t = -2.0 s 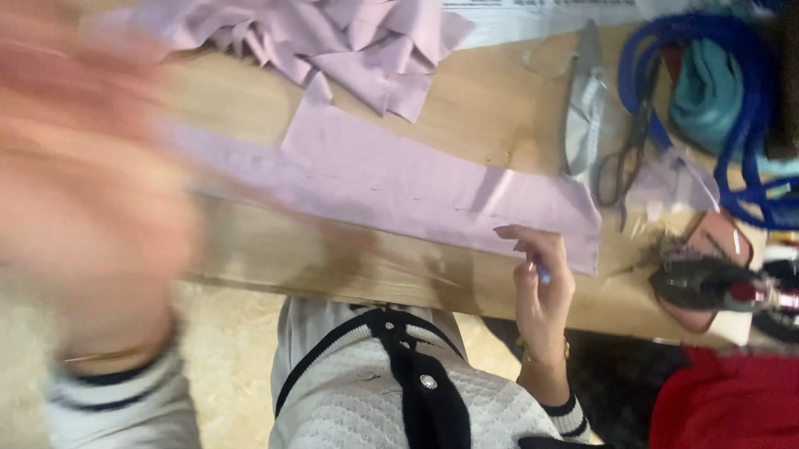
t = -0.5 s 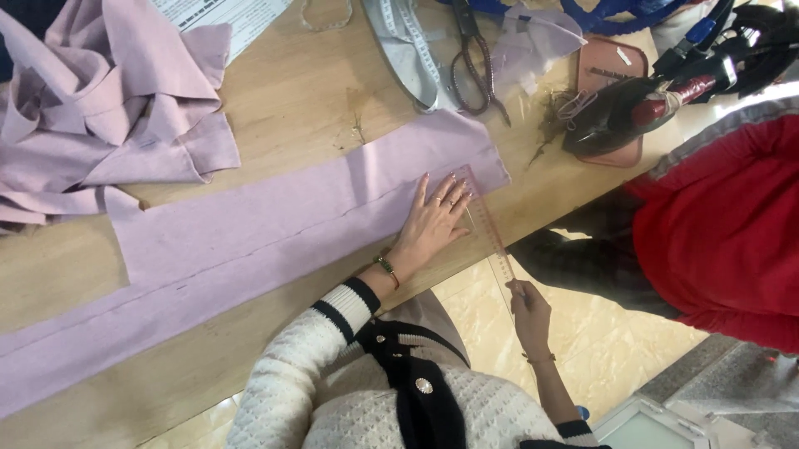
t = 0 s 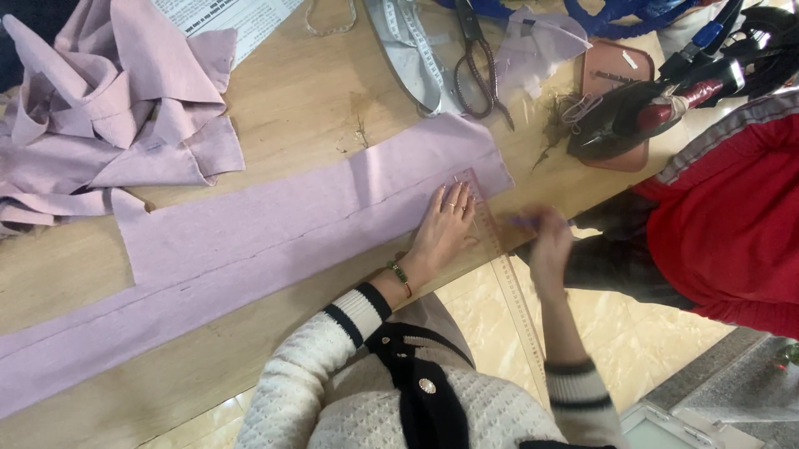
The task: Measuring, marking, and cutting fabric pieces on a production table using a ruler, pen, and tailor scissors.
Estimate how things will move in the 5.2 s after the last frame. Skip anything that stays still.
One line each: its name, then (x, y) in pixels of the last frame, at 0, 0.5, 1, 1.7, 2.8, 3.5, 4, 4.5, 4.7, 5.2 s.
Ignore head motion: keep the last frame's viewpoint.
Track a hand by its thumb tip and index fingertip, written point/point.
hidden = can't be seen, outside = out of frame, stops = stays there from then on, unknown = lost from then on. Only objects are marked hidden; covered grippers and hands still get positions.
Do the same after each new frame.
clear ruler with red edge: (507, 284) (507, 281) (511, 279) (300, 231) (60, 330) (54, 322) (69, 320) (65, 317) (64, 322) (53, 320)
blue pen: (537, 222) (489, 162) (454, 195) (395, 252) (75, 318) (258, 229) (260, 233) (260, 230) stops
left hand: (476, 245)/(472, 201) (476, 248)/(473, 204) (478, 248)/(474, 200) (301, 294)/(277, 275) outside outside outside outside outside outside
right hand: (555, 209)/(528, 216) (487, 153)/(484, 160) (509, 269)/(521, 247) (377, 264)/(363, 230) (72, 340)/(36, 310) (261, 254)/(240, 228) stops

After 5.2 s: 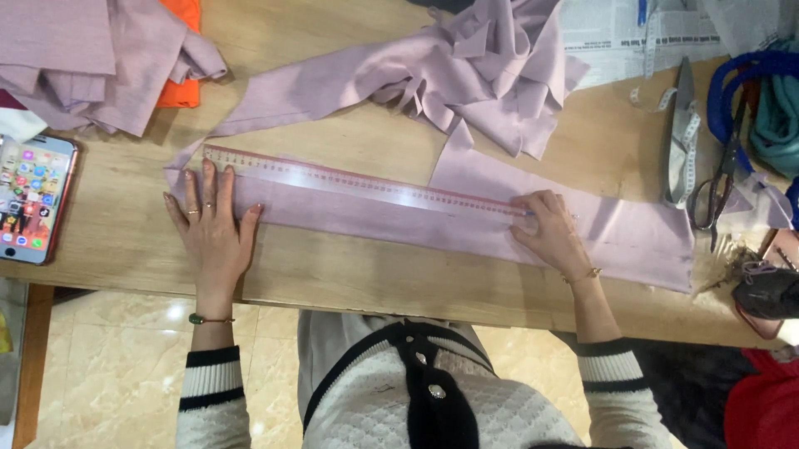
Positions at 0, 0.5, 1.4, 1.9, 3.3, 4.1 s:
clear ruler with red edge: (365, 187) (365, 188) (397, 195) stops
blue pen: (529, 213) (528, 213) (304, 214) hidden (321, 217) (469, 228)
left hand: (262, 208)/(230, 171) (262, 206)/(230, 170) (297, 173)/(278, 159) (298, 187)/(277, 159) (347, 178)/(371, 198) (359, 182)/(368, 201)
right hand: (512, 234)/(513, 205) (509, 232)/(513, 206) (314, 223)/(300, 218) (256, 217)/(251, 209) (328, 238)/(316, 225) (473, 247)/(464, 239)

